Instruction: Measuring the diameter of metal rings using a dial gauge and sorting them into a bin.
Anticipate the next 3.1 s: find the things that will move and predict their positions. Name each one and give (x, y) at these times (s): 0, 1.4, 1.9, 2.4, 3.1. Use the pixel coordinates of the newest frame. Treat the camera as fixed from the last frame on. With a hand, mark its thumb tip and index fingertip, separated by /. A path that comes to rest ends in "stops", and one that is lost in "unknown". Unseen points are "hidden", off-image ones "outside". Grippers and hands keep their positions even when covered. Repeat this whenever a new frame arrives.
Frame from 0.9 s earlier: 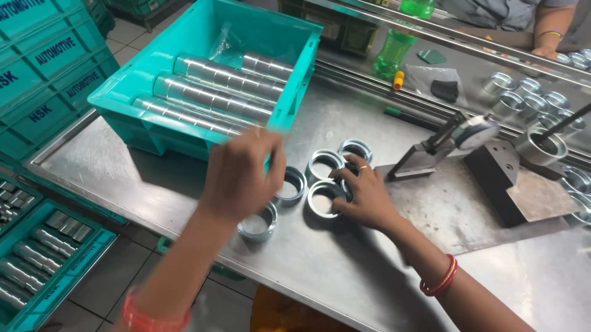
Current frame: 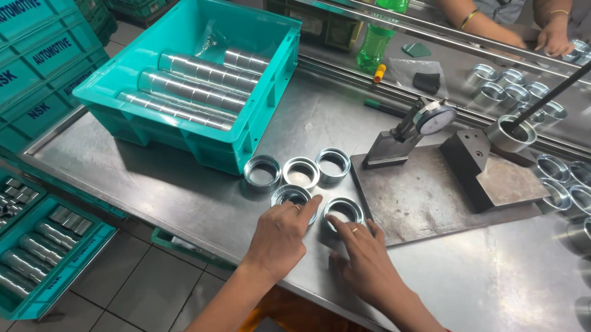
shiny steel ring: (293, 203) (218, 37) (218, 47) hidden hidden
shiny steel ring: (301, 174) (301, 174) (301, 174) (301, 174) (330, 153)
shiny steel ring: (343, 216) (352, 228) (352, 231) (351, 233) (349, 237)
left hand: (296, 226)/(316, 194) (215, 5)/(210, 8) (222, 25)/(214, 26) (313, 77)/(313, 73) (328, 182)/(363, 142)

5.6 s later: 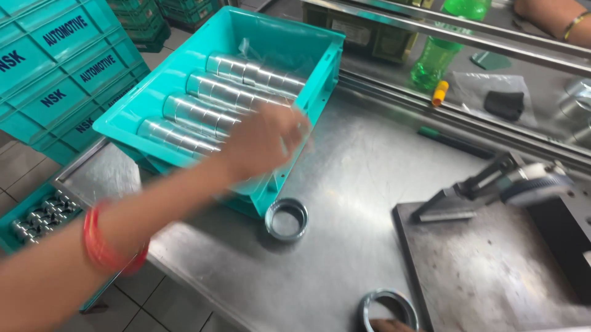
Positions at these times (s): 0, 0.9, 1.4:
shiny steel ring: (286, 220) (355, 299) (369, 319)
shiny steel ring: (388, 313) outside hidden
left hand: (300, 138)/(299, 132) outside/(396, 312) outside
right hand: outside/(377, 325) outside outside

